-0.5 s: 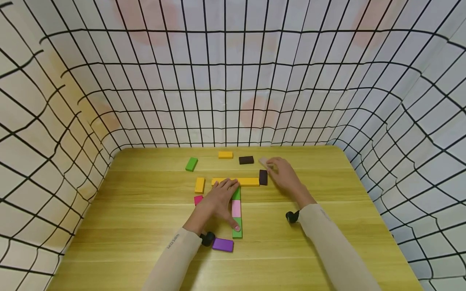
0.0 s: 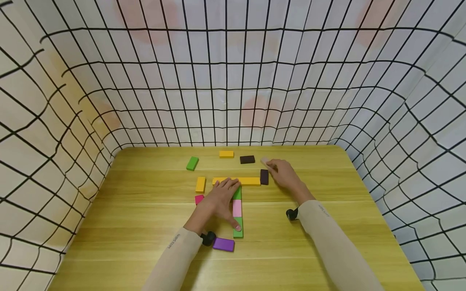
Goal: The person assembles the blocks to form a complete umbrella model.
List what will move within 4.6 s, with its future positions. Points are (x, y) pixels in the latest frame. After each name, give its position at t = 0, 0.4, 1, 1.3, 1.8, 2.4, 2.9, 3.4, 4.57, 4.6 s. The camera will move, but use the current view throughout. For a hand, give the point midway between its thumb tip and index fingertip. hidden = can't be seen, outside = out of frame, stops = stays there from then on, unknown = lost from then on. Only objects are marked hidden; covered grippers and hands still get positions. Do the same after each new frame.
beige wooden block: (266, 162) (266, 162) (260, 163) (257, 163) (256, 163) (256, 163) (256, 163) (255, 163) hidden hidden
right hand: (270, 166) (270, 164) (263, 162) (260, 163) (260, 163) (260, 164) (260, 164) (256, 163) (248, 166) (248, 165)

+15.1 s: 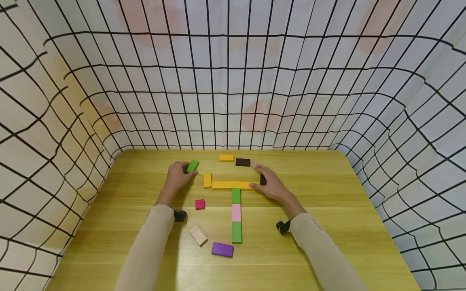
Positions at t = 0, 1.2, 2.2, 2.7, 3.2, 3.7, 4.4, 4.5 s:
green block: (192, 167) (203, 163) (214, 164) stops
left hand: (197, 168) (208, 164) (218, 165) stops

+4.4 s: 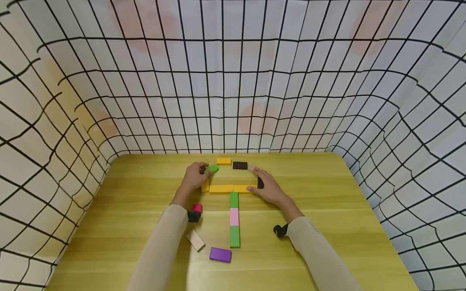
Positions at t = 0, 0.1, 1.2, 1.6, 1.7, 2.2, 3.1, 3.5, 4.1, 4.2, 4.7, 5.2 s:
left hand: (214, 167) (215, 167) (231, 170) (231, 171) (231, 171) (233, 174) (224, 176) (221, 178) (217, 181) (215, 181) (211, 188) (220, 208)

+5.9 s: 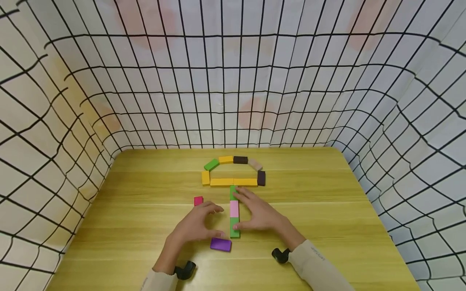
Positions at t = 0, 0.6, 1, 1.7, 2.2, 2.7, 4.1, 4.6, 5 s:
left hand: (228, 222) (231, 234) (231, 242) (229, 245) (232, 246) (235, 245) (235, 245) (222, 230) (210, 228)

